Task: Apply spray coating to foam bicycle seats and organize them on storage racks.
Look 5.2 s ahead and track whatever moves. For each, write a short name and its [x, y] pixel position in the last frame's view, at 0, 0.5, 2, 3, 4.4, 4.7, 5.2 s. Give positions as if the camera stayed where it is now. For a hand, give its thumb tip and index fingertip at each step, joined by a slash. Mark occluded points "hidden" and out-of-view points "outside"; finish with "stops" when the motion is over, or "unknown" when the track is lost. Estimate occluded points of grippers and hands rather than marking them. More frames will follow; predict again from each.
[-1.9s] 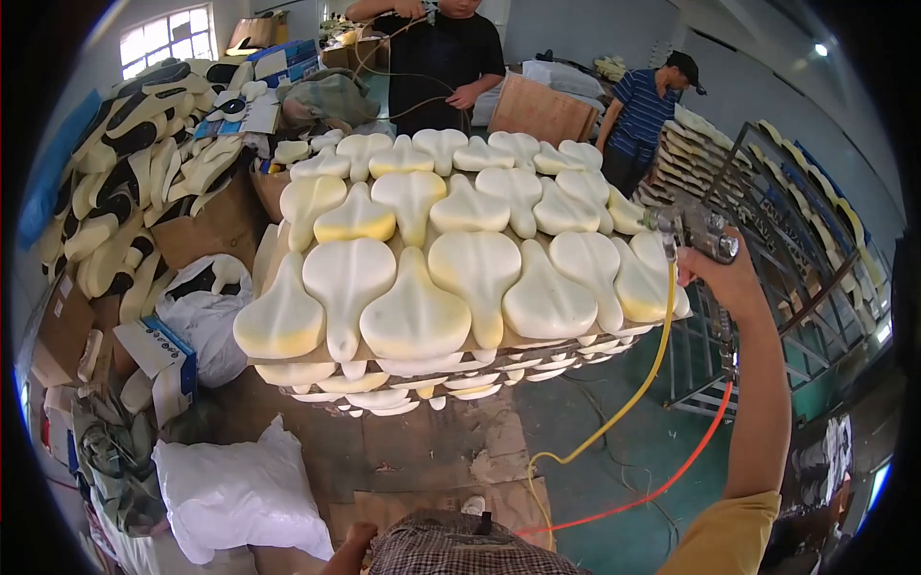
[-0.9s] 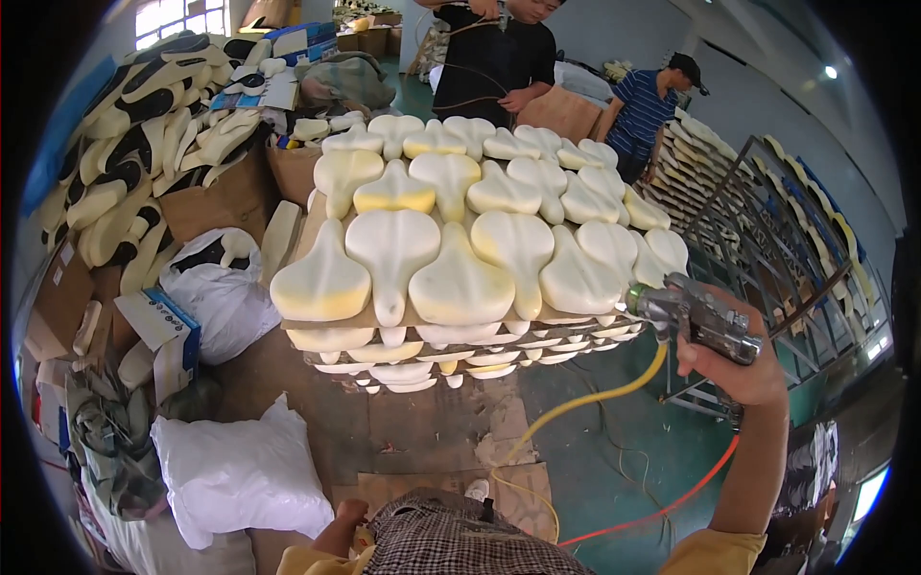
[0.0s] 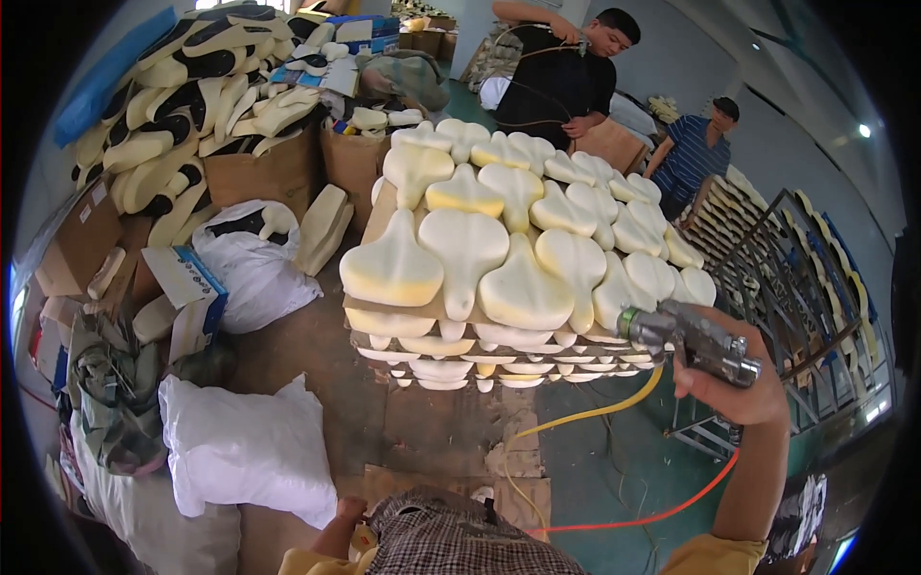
metal spray gun with hoses: [694, 341] [707, 292] [740, 362] [783, 400] [720, 426] [722, 441] [709, 498]
wooden board of foam bicycle seats: [524, 224] [524, 224] [524, 224] [524, 224] [574, 227] [631, 215] [743, 236]
left hand: [365, 504]/[367, 510] [357, 517]/[358, 521] [367, 518]/[368, 519] [487, 430]/[485, 433] [543, 283]/[542, 277] [606, 303]/[603, 296] [745, 289]/[742, 281]
right hand: [683, 379]/[674, 310] [691, 332]/[690, 282] [718, 404]/[719, 343] [776, 427]/[783, 377] [719, 433]/[720, 423] [720, 448]/[720, 439] [706, 502]/[710, 499]

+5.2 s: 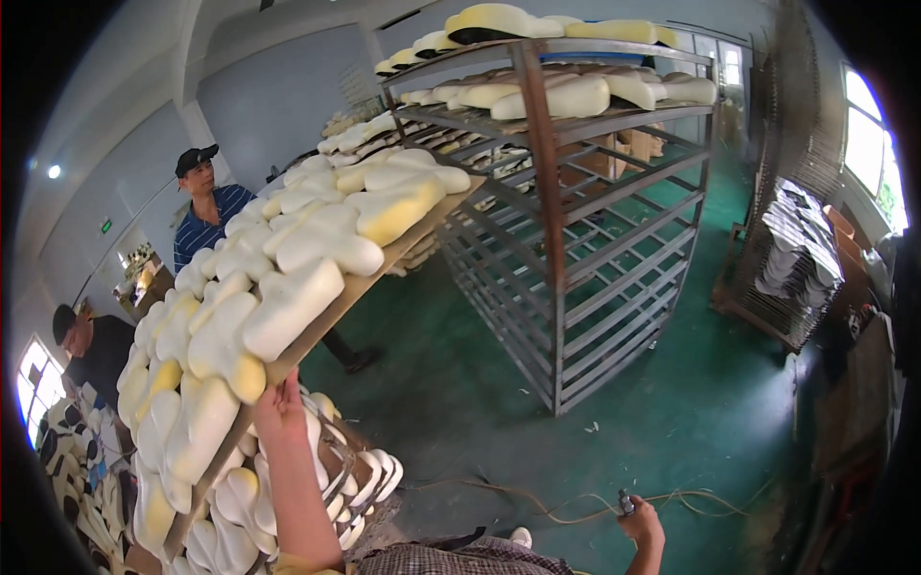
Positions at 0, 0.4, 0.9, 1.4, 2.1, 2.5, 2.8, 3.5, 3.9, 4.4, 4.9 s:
metal spray gun with hoses: [626, 503] [652, 522] [545, 451] [257, 403] [233, 420] [277, 446] [298, 468] [315, 496] [213, 462] [203, 460] [218, 508]
wooden board of foam bicycle seats: [245, 299] [335, 238] [287, 259] stops
left hand: [267, 380]/[266, 368] [400, 306]/[396, 293] [428, 469]/[432, 462] outside outside outside outside outside outside outside outside
right hand: [622, 517]/[631, 498] [640, 536]/[654, 515] [538, 474]/[540, 442] [255, 429]/[257, 392] [236, 448]/[234, 407] [281, 475]/[272, 430] [310, 506]/[296, 458] [322, 535]/[313, 477] [222, 488]/[210, 449] [212, 491]/[203, 450] [227, 533]/[217, 493]

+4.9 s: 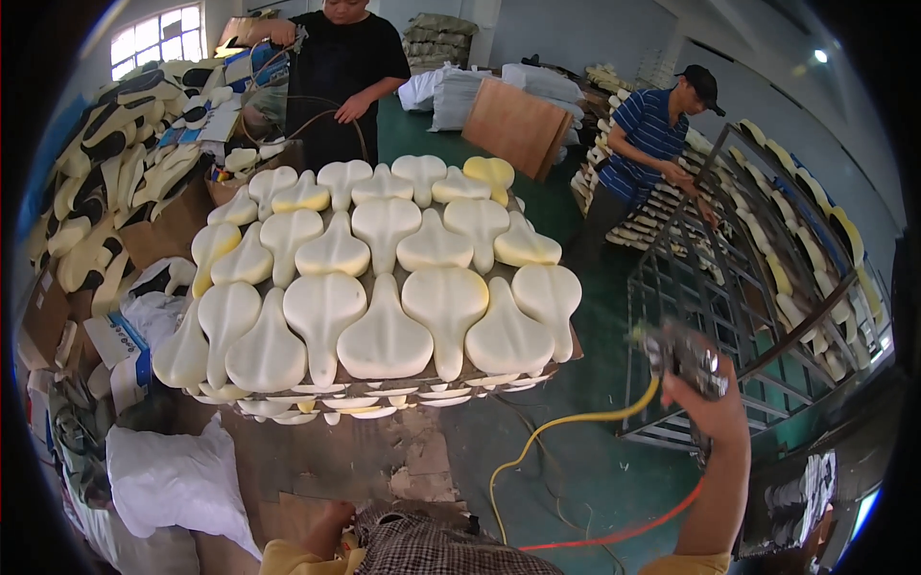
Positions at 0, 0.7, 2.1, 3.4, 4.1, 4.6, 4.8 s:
metal spray gun with hoses: [685, 356] [690, 473] [599, 388] [562, 456] [429, 328] [420, 500] [416, 542]
left hand: [355, 511]/[355, 513] [367, 506]/[368, 503] [328, 503]/[331, 506] [305, 542]/[306, 545] [269, 531]/[271, 531] stops
right hand: [667, 381]/[669, 338] [675, 505]/[685, 451] [576, 419]/[583, 362] [529, 495]/[542, 426] [399, 362]/[429, 312] [395, 528]/[414, 461] [387, 562]/[411, 501]

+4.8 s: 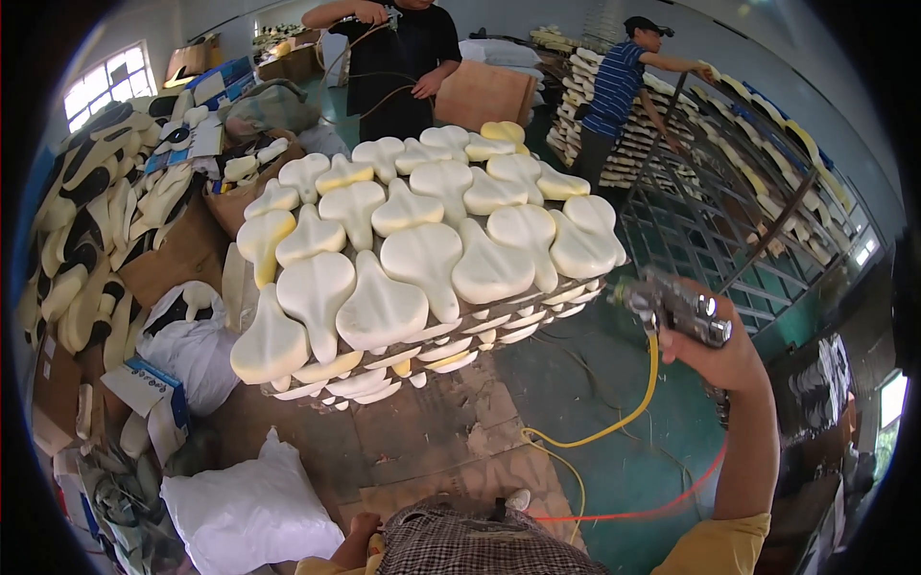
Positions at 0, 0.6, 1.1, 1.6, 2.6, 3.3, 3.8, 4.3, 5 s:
metal spray gun with hoses: [676, 306] [706, 343] [669, 285] [651, 294] [569, 336] [464, 352] [421, 409] [340, 452] [482, 384]
left hand: [380, 519]/[380, 520] [382, 523]/[381, 521] [390, 534]/[389, 533] [398, 547]/[398, 546] [372, 555]/[372, 555] [348, 547]/[353, 548] [349, 559]/[352, 561] [347, 559]/[352, 559] [375, 500]/[378, 501]
right hand: [664, 339]/[657, 289] [693, 378]/[689, 324] [661, 323]/[648, 272] [646, 326]/[630, 278] [567, 386]/[543, 323] [453, 407]/[442, 329] [416, 448]/[398, 374] [348, 498]/[324, 425] [487, 431]/[454, 363]

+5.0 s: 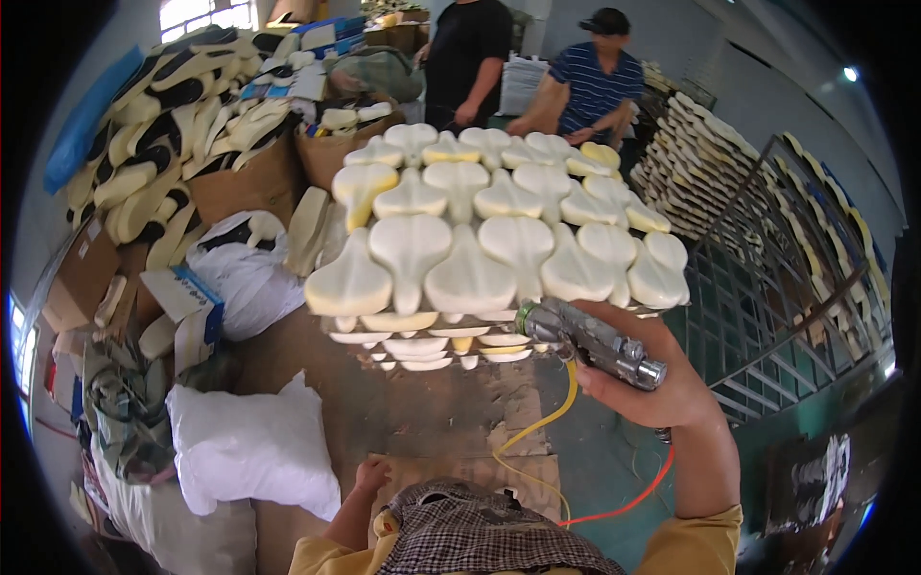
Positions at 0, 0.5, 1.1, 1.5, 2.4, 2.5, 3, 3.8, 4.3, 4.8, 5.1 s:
metal spray gun with hoses: [593, 339] [711, 431] [729, 405] [746, 422] [764, 452] [767, 420] [758, 288] [751, 257] [754, 265] [769, 305] [769, 302]
wooden board of foam bicycle seats: [501, 210] [527, 215] [581, 207] [663, 193] [761, 212] stops
left hand: [386, 464]/[388, 466] [499, 318]/[502, 319] [520, 299]/[529, 296] [615, 269]/[616, 267] [743, 323]/[745, 322] [730, 344]/[730, 345] [504, 412]/[502, 416] [515, 406]/[512, 407] [520, 417]/[519, 422] [524, 429]/[522, 434] [526, 426]/[524, 429]
right hand: [586, 383]/[573, 317] [706, 446]/[710, 420] [725, 410]/[731, 398] [741, 428]/[747, 417] [760, 455]/[763, 447] [764, 426]/[764, 416] [757, 299]/[755, 277] [749, 264]/[745, 248] [752, 275]/[746, 258] [769, 314]/[764, 295] [769, 314]/[764, 293]

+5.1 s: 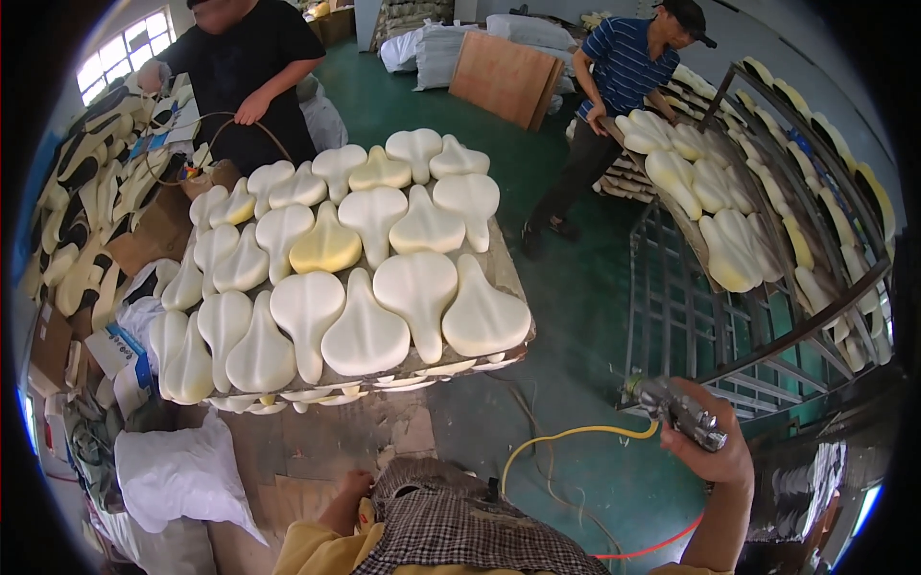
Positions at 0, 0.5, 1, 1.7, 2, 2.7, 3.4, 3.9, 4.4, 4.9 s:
metal spray gun with hoses: [678, 410] [616, 302] [590, 414] [556, 334] [498, 301] [439, 283] [340, 333] [319, 367] [391, 563] [360, 550]
left hand: [370, 475]/[372, 476] [352, 481]/[354, 480] [338, 467]/[342, 469] [327, 470]/[329, 468] [322, 468]/[324, 468] [313, 477]/[316, 479] [311, 478]/[315, 479] [296, 499]/[300, 504] [288, 500]/[292, 500] [284, 506]/[287, 505]
right hand: [668, 437]/[671, 385] [599, 332]/[598, 276] [589, 443]/[583, 380] [522, 377]/[550, 311] [472, 338]/[492, 272] [420, 335]/[431, 268] [322, 368]/[341, 294] [307, 406]/[314, 334] outside/[387, 520] [350, 568]/[352, 520]

